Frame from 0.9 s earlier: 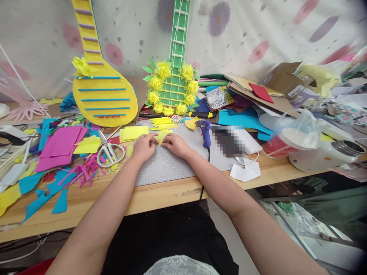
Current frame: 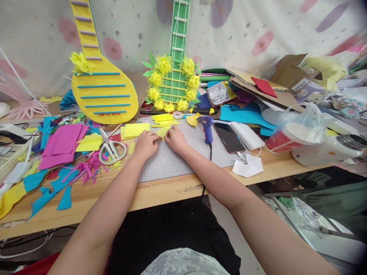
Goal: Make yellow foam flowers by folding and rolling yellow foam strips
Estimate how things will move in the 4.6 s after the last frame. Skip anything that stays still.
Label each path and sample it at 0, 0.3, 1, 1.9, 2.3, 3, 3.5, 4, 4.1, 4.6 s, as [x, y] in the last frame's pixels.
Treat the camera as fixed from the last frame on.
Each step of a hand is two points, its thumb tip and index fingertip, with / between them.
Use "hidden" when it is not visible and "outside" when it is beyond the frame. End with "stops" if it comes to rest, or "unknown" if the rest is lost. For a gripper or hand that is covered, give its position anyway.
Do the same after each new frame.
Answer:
yellow foam piece: [162, 134] [161, 134] [161, 133] [163, 134] [161, 134] [166, 137] [167, 139] [165, 140] [166, 140] [164, 136]
narrow folded yellow strip: [158, 126] [158, 126] [158, 126] [158, 126] [158, 126] [158, 126] [153, 126] [151, 124] stops
left hand: [155, 142]/[162, 140] [156, 141]/[162, 140] [161, 137]/[160, 138] [163, 139]/[160, 138] [160, 139]/[160, 138] [155, 145]/[164, 136] [157, 142]/[167, 139] [155, 143]/[166, 137] [155, 143]/[165, 134] [157, 141]/[164, 131]
right hand: [165, 136]/[166, 137] [165, 136]/[165, 136] [165, 136]/[165, 136] [172, 137]/[167, 135] [167, 137]/[163, 137] [177, 135]/[170, 132] [177, 135]/[169, 132] [170, 144]/[165, 137] [169, 147]/[166, 136] [166, 143]/[165, 133]

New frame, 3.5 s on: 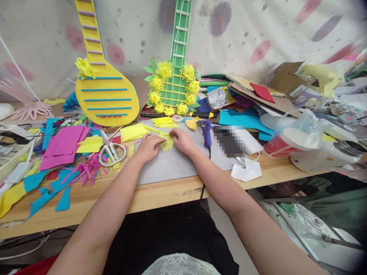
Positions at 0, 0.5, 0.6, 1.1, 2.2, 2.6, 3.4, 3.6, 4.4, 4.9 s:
yellow foam piece: [167, 142] [165, 143] [165, 143] [164, 139] [165, 134] stops
left hand: [157, 145]/[166, 142] [155, 146]/[166, 140] [154, 146]/[165, 137] [157, 143]/[164, 134] [164, 138]/[163, 140] [163, 137]/[162, 140] [163, 138]/[161, 140] [163, 138]/[162, 138] [165, 141]/[163, 139] [156, 141]/[163, 139]
right hand: [176, 138]/[169, 135] [170, 147]/[165, 140] [168, 149]/[165, 139] [165, 146]/[165, 136] [170, 138]/[169, 132] stops

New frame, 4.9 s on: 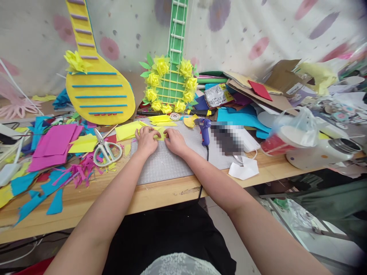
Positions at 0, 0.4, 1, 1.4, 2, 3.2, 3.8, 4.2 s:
left hand: [153, 139]/[160, 138] [152, 139]/[158, 131] [156, 139]/[161, 128] [160, 141]/[161, 124] [159, 136]/[154, 122] [158, 137]/[162, 127] [162, 138]/[164, 131] [157, 139]/[164, 132]
right hand: [167, 139]/[164, 135] [172, 138]/[167, 133] [167, 141]/[165, 137] [171, 138]/[165, 136] [171, 137]/[168, 131] [170, 135]/[167, 134] [168, 137]/[166, 134] [174, 138]/[168, 134]

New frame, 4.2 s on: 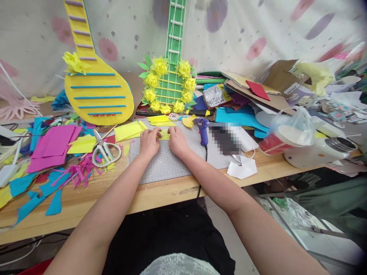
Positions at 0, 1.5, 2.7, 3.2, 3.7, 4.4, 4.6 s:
yellow foam piece: [165, 135] [164, 135] [168, 128] [164, 130] [164, 132] stops
left hand: [156, 139]/[163, 132] [156, 138]/[159, 129] [164, 127]/[161, 124] [161, 130]/[162, 126] [160, 129]/[162, 123] [157, 138]/[158, 133] [158, 136]/[156, 131]
right hand: [173, 138]/[167, 134] [173, 135]/[170, 129] [169, 129]/[171, 131] [177, 134]/[172, 127] [172, 136]/[169, 136] [169, 136]/[168, 134] [169, 135]/[169, 131]

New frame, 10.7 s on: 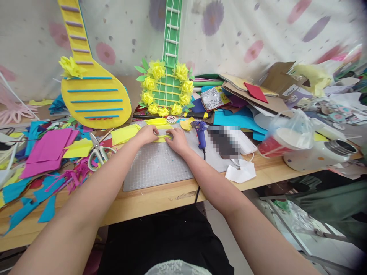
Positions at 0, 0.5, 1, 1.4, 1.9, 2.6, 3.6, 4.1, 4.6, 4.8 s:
left hand: [157, 139]/[157, 136] [159, 135]/[157, 134] [158, 140]/[157, 138] [154, 141]/[156, 140] [158, 141]/[157, 141] [163, 144]/[157, 142] [165, 139]/[162, 142] stops
right hand: [167, 138]/[166, 133] [165, 136]/[165, 134] [167, 139]/[164, 134] [171, 140]/[167, 139] [168, 142]/[167, 141] [167, 134]/[169, 129] [162, 133]/[167, 128] [158, 133]/[165, 129] [162, 130]/[164, 129] [164, 127]/[166, 126]

